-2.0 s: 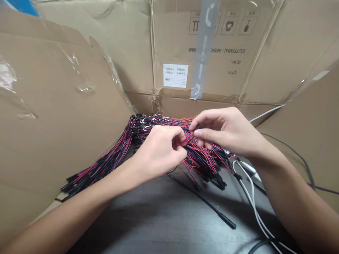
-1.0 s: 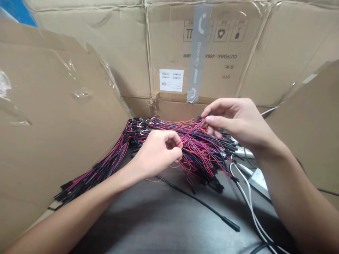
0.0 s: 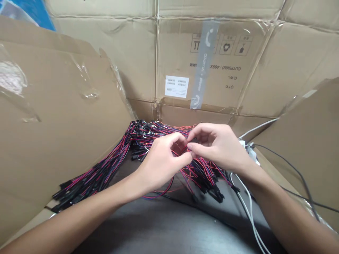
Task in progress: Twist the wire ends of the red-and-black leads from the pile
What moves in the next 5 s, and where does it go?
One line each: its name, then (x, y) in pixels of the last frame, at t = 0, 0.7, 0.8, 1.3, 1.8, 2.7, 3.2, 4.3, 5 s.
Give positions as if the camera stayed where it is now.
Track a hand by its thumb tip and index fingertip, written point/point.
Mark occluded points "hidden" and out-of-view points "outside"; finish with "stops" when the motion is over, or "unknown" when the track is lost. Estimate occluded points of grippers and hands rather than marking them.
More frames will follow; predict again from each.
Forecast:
left hand: (192, 152)/(192, 153) (187, 152)/(190, 156) (186, 153)/(189, 155) (186, 157)/(188, 157) (189, 150)/(189, 155) (189, 151)/(188, 156) stops
right hand: (191, 147)/(189, 145) (191, 147)/(190, 149) (191, 146)/(189, 148) (189, 145)/(187, 148) (183, 144)/(188, 143) (187, 144)/(189, 144) (186, 143)/(189, 143) (197, 132)/(198, 132) (203, 126)/(204, 127)

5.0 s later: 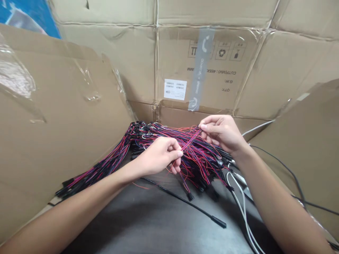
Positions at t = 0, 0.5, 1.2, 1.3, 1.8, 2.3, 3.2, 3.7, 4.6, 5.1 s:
left hand: (186, 153)/(182, 157) (183, 151)/(179, 154) (181, 150)/(176, 152) (181, 150)/(175, 152) (181, 148)/(182, 152) (179, 147)/(181, 151) (182, 150)/(180, 158) (181, 157)/(179, 159) (173, 157)/(177, 162) (171, 155)/(180, 161)
right hand: (199, 128)/(200, 129) (203, 124)/(205, 125) (194, 134)/(195, 133) (192, 135)/(193, 134) (188, 136)/(192, 137) (184, 138)/(189, 140) (185, 140)/(187, 143) (187, 138)/(187, 142) (188, 136)/(190, 139) (191, 135)/(193, 137)

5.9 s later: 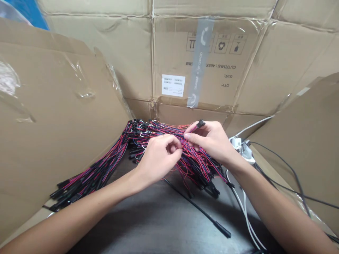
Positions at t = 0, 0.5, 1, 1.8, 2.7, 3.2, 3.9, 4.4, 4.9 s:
red-and-black wire harness with black connectors: (183, 143) (184, 144) (182, 143) (184, 143) (184, 144) (186, 144) (185, 145) (182, 151) (186, 161)
left hand: (177, 149)/(180, 153) (184, 149)/(185, 151) (182, 147)/(185, 150) (186, 147)/(184, 154) (186, 149)/(184, 153) (188, 148)/(187, 147) (188, 150)/(186, 151) (187, 154)/(185, 158) (189, 165)/(186, 168)
right hand: (185, 136)/(187, 138) (183, 137)/(186, 139) (181, 140)/(184, 140) (185, 130)/(187, 131) (188, 137)/(185, 133) (188, 137)/(186, 136) (188, 140)/(185, 140) (187, 148)/(182, 151) (190, 156)/(187, 160)

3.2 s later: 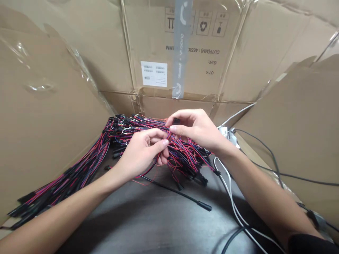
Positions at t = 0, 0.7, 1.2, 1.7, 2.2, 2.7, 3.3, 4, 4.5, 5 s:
red-and-black wire harness with black connectors: (168, 138) (168, 140) (167, 146) (172, 155) (179, 166) (182, 166) (182, 167) (182, 162) (181, 162) (181, 171)
left hand: (171, 142)/(170, 142) (172, 144)/(170, 146) (172, 148)/(170, 153) (176, 159)/(173, 163) (182, 169)/(179, 175) (183, 170)/(179, 174) (182, 170)/(179, 175) (184, 162)/(179, 171) (184, 164)/(182, 166) (181, 171)/(181, 177)
right hand: (170, 130)/(168, 130) (170, 134)/(167, 135) (172, 142)/(166, 146) (176, 150)/(173, 155) (183, 164)/(180, 170) (187, 164)/(185, 166) (190, 167)/(187, 167) (180, 159)/(183, 163) (179, 160)/(181, 160) (181, 169)/(186, 168)

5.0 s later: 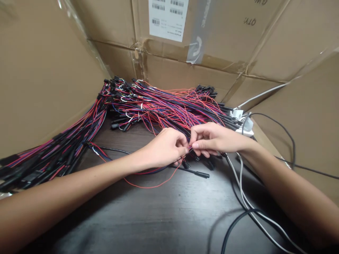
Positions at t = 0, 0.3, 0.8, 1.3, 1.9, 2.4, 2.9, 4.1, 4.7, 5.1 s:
red-and-black wire harness with black connectors: (189, 150) (191, 148) (189, 151) (189, 147) (187, 144) (190, 146) (192, 147) (194, 148) (194, 144) (191, 148)
left hand: (188, 150)/(188, 156) (188, 153)/(190, 156) (184, 159)/(185, 160) (188, 157)/(185, 156) (184, 149)/(187, 148) (190, 146)/(190, 154) (191, 146)/(190, 156) (193, 148)/(191, 154) (193, 147)/(189, 153) (193, 152)/(187, 155)
right hand: (191, 147)/(196, 147) (195, 145)/(198, 145) (196, 142)/(201, 142) (200, 143)/(197, 140) (196, 146)/(198, 146) (197, 148)/(195, 149) (194, 148)/(199, 154) (197, 149)/(196, 151) (202, 143)/(207, 146) (199, 144)/(203, 147)

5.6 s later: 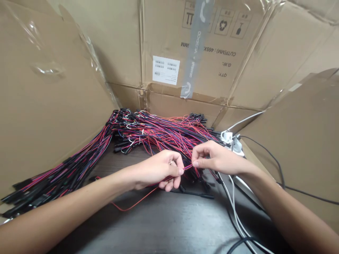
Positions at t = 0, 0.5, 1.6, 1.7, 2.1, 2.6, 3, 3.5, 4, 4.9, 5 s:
red-and-black wire harness with black connectors: (186, 169) (186, 166) (186, 175) (186, 174) (184, 178) (181, 182) (178, 185) (180, 179) (180, 179) (182, 173) (182, 174)
left hand: (189, 173)/(182, 172) (186, 168)/(182, 170) (182, 175)/(182, 179) (182, 175)/(182, 178) (183, 182)/(184, 180) (172, 187)/(182, 185) (168, 191)/(182, 188) (169, 186)/(184, 181) (169, 187)/(188, 188) (175, 179)/(178, 181) (175, 180)/(179, 181)
right hand: (192, 167)/(198, 168) (191, 166)/(194, 168) (192, 175)/(187, 185) (192, 174)/(186, 186) (193, 178)/(192, 186) (193, 181)/(191, 188) (194, 182)/(191, 188) (193, 178)/(191, 184) (193, 178)/(191, 182) (192, 176)/(193, 181) (192, 176)/(194, 181)

